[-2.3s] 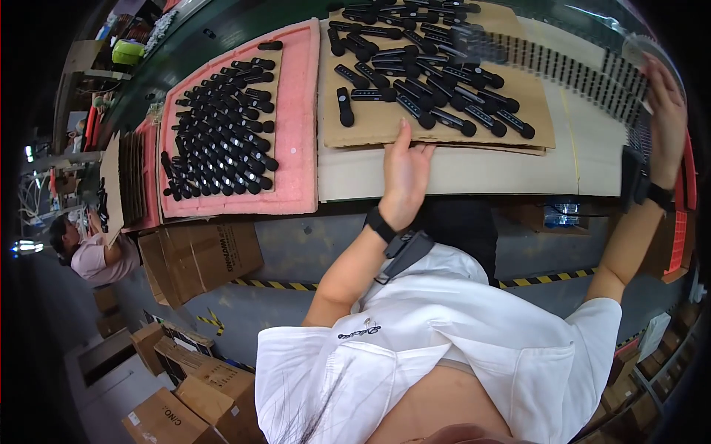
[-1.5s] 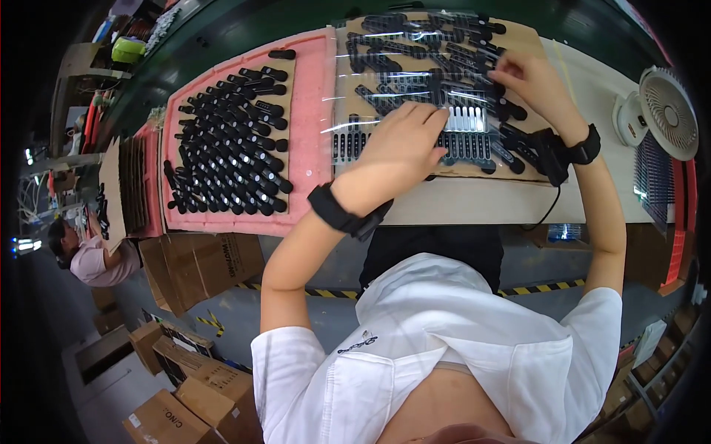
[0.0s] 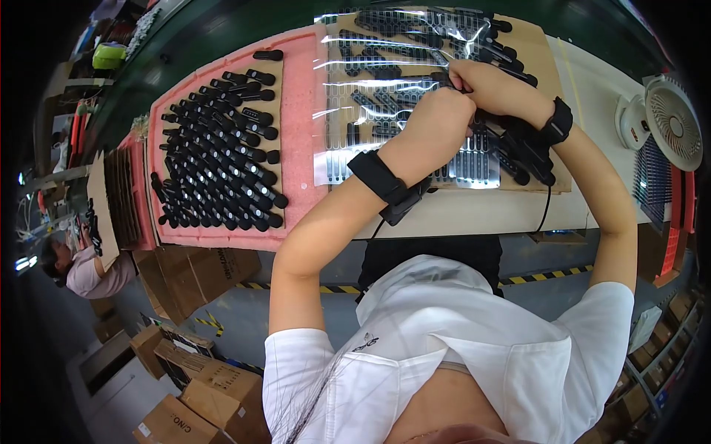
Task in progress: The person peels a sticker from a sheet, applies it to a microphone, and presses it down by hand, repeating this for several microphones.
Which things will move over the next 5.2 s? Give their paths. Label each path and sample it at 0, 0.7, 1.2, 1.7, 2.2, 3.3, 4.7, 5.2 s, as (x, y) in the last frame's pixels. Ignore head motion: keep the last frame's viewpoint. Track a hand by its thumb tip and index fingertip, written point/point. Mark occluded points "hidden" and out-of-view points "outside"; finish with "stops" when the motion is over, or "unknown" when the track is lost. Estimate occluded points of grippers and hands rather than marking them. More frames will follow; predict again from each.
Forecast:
black microphone: hidden outside outside (348, 15) (391, 24) (355, 40) hidden hidden
black oblong sticker: hidden (385, 73) (344, 102) (383, 58) (444, 74) (435, 74) hidden hidden
black oblong sticker: hidden hidden hidden hidden hidden hidden (376, 76) (457, 85)
left hand: (458, 129)/(466, 117) (379, 92)/(373, 70) (327, 108)/(267, 63) (352, 71)/(299, 22) (398, 74)/(358, 27) (430, 84)/(385, 22) (341, 87)/(329, 82) (408, 91)/(392, 74)
right hand: (460, 97)/(463, 84) (442, 71)/(443, 57) (347, 5)/(332, 2) (434, 60)/(417, 28) (454, 99)/(443, 54) (447, 81)/(425, 63) outside (465, 64)/(452, 29)

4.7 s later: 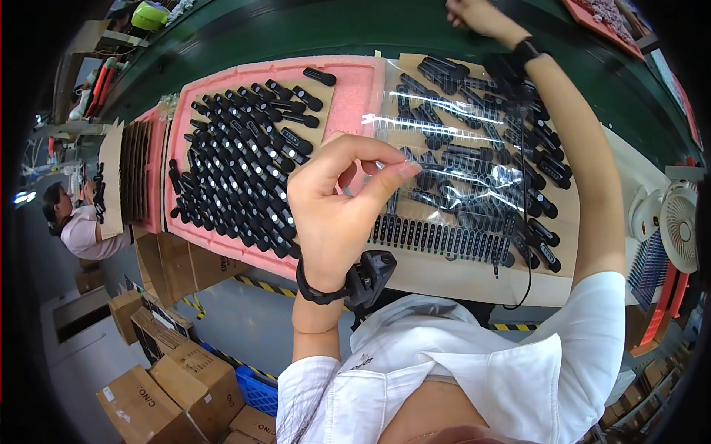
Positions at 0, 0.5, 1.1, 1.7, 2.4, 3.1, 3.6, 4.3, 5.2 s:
black microphone: hidden (504, 153) (526, 209) (494, 173) (504, 46) hidden hidden hidden hidden
black microphone: hidden hidden hidden hidden hidden (551, 70) (540, 234) (528, 211) (550, 205)
black oblong sticker: (431, 168) (505, 212) (534, 220) (506, 177) hidden hidden hidden hidden hidden
black oblong sticker: hidden hidden hidden hidden hidden (468, 119) (478, 146) (489, 184) (473, 187)
left hand: (394, 169)/(384, 162) (461, 204)/(453, 188) (499, 209)/(493, 196) (496, 177)/(485, 164) (445, 153)/(437, 90) (473, 170)/(406, 49) (491, 212)/(430, 87) (474, 206)/(457, 126) (442, 195)/(398, 120)
right hand: (438, 18)/(441, 15) (513, 171)/(512, 134) (515, 222)/(524, 187) (515, 194)/(508, 165) (517, 51)/(517, 49) (541, 78)/(543, 69) (504, 232)/(508, 202) (497, 205)/(501, 189) (522, 205)/(517, 188)

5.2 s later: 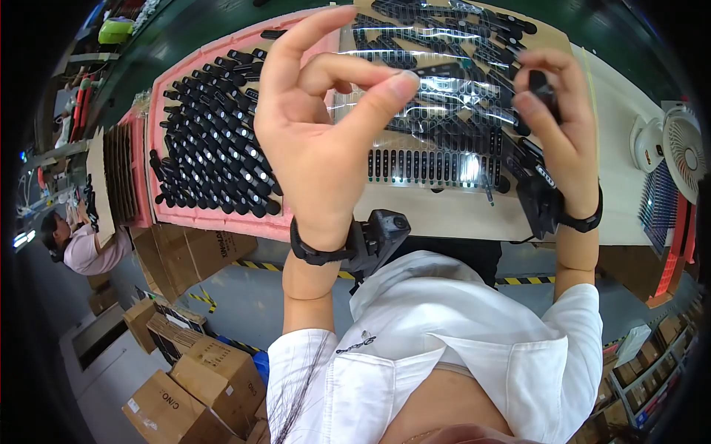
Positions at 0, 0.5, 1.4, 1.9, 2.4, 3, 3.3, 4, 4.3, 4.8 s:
black microphone: (542, 98) (512, 98) (501, 184) (508, 192) (482, 105) outside outside hidden hidden hidden
black microphone: hidden hidden hidden hidden (514, 22) (514, 22) (513, 23) (531, 72) (532, 103) (527, 107)
black oblong sticker: (438, 71) (516, 131) (513, 208) (518, 200) (497, 112) hidden hidden hidden hidden hidden
black oblong sticker: hidden hidden hidden hidden hidden hidden (452, 81) (539, 116) (549, 115) (540, 118)
left hand: (402, 84)/(338, 15) (469, 126)/(440, 38) (452, 194)/(431, 102) (480, 193)/(482, 112) (479, 121)/(478, 93) (425, 72)/(434, 23) (421, 79)/(426, 32) (498, 108)/(474, 39) (509, 111)/(482, 40) (492, 97)/(467, 39)
right hand: (509, 103)/(500, 87) (515, 130)/(518, 82) (495, 202)/(496, 157) (503, 202)/(501, 159) (512, 127)/(501, 93) outside (518, 22)/(509, 8) (523, 86)/(524, 56) (517, 121)/(523, 75) unknown

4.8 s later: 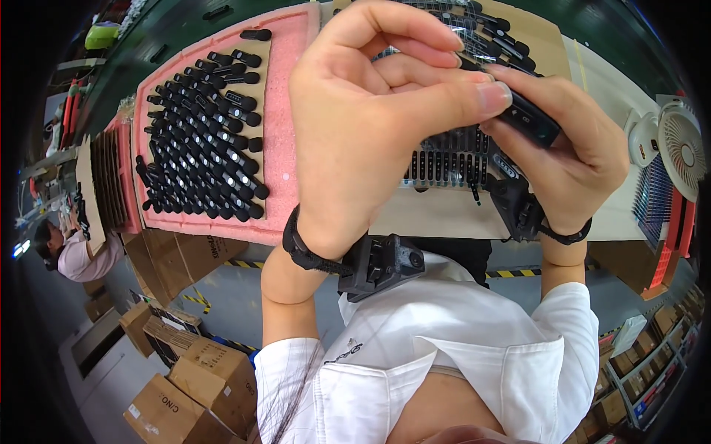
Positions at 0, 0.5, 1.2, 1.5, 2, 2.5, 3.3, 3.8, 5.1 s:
black microphone: (513, 105) (507, 110) (503, 126) (482, 129) (474, 140) (476, 145) (497, 174) stops
black oblong sticker: (527, 118) (519, 122) (513, 138) (497, 145) (488, 149) (493, 158) (512, 185) (502, 185) (507, 181)
left hand: (474, 96)/(445, 32) (484, 107)/(464, 50) (441, 122)/(442, 99) (435, 138)/(449, 118) (428, 136)/(436, 122) unknown

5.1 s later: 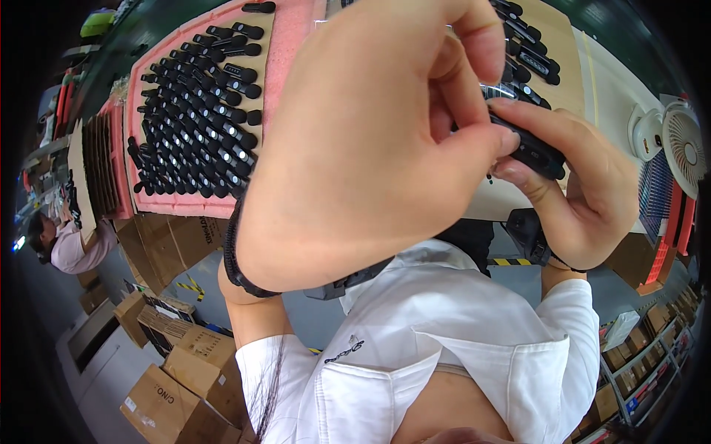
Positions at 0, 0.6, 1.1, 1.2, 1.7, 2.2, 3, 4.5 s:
black microphone: (522, 144) (470, 86) hidden hidden hidden hidden hidden hidden
black microphone: hidden hidden (549, 65) (549, 65) (538, 83) (529, 97) (556, 123) hidden
black oblong sticker: hidden hidden hidden hidden hidden (485, 132) (571, 143) hidden
right hand: (495, 168)/(502, 105) (497, 107)/(489, 66) outside outside (491, 75)/(473, 24) (528, 98)/(532, 84) (544, 136)/(556, 97) outside

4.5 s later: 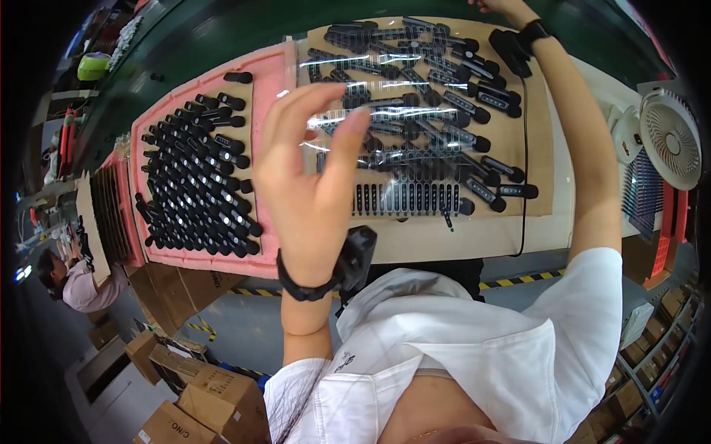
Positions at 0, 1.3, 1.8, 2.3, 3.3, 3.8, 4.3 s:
black microphone: hidden (457, 158) (455, 175) (463, 184) hidden hidden hidden
black oblong sticker: hidden (480, 207) (462, 196) (480, 190) hidden hidden hidden
left hand: (356, 119)/(327, 93) (437, 195)/(419, 198) (427, 186)/(408, 195) (440, 181)/(416, 194) (428, 206)/(430, 179) (444, 222)/(450, 208) (413, 208)/(418, 204)
right hand: outside (471, 186)/(471, 144) (463, 202)/(462, 160) (465, 195)/(463, 158) outside (445, 141)/(421, 102) (518, 162)/(511, 133)

